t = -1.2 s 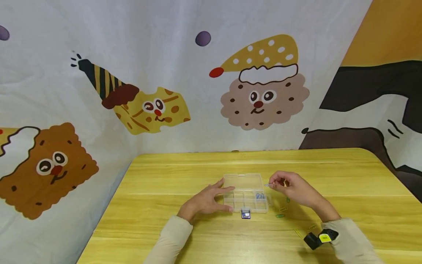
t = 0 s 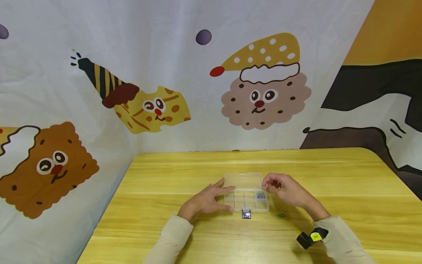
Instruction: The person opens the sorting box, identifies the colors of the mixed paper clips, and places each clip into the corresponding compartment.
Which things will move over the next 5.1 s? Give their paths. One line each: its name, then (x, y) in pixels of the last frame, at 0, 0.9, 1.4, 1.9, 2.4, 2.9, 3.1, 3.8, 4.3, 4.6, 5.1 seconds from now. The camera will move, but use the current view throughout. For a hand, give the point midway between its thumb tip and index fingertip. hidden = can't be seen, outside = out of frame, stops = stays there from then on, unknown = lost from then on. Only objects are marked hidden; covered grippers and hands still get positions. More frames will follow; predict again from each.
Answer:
yellow paper clip: hidden (313, 228) (313, 228) (313, 228) (313, 228) (313, 228) (313, 224) (311, 223) (309, 220) (308, 217) (305, 207)
right hand: (265, 189) (282, 194) (300, 205) (311, 220) (315, 225) (314, 224) (314, 223) (315, 224) (313, 220) (312, 219) (311, 209)

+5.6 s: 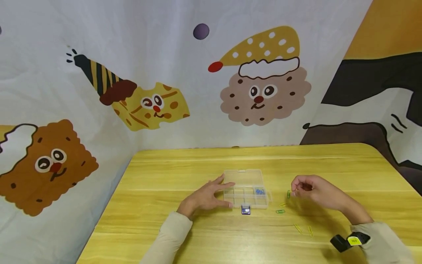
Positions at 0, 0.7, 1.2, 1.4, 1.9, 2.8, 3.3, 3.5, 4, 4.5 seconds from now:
yellow paper clip: (290, 193) (266, 192) (262, 194) (261, 195) (261, 200) stops
right hand: (295, 193) (271, 194) (266, 196) (265, 196) (271, 198) (303, 218) (310, 229) stops

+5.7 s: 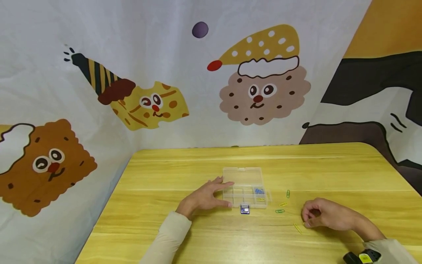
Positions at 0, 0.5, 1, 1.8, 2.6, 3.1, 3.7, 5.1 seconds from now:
yellow paper clip: (303, 224) (296, 208) (286, 198) (266, 193) (261, 194) (259, 201) hidden hidden
right hand: (309, 225) (301, 208) (290, 199) (270, 193) (266, 194) (271, 196) (294, 210) (301, 227)

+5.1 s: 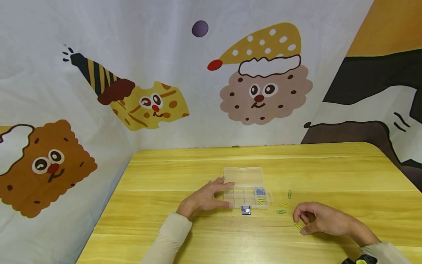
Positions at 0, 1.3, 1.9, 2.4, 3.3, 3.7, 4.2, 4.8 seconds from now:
yellow paper clip: (299, 227) (296, 222) (292, 215) (291, 207) (279, 196) (270, 195) (264, 195) (261, 202)
right hand: (302, 228) (300, 224) (297, 215) (295, 206) (282, 196) (274, 193) (267, 195) (268, 193)

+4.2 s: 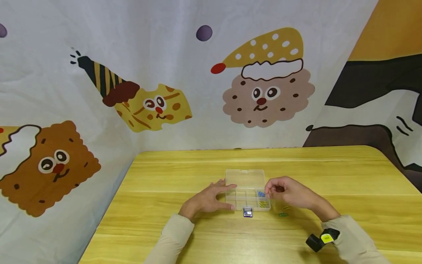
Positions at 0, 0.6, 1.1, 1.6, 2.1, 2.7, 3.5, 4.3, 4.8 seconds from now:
right hand: (269, 197) (270, 195) (287, 198) (294, 203) (291, 208) (290, 210) (292, 212) stops

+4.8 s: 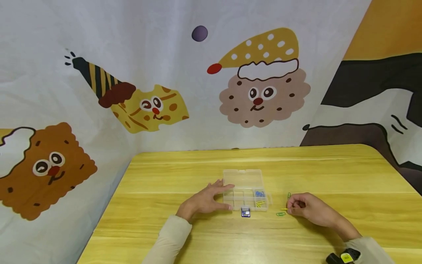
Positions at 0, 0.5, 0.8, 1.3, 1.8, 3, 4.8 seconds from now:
yellow paper clip: (284, 209) (284, 208) (284, 205) (284, 199) (280, 195) (267, 194) hidden
right hand: (289, 212) (290, 210) (291, 208) (291, 201) (287, 197) (273, 195) (292, 195)

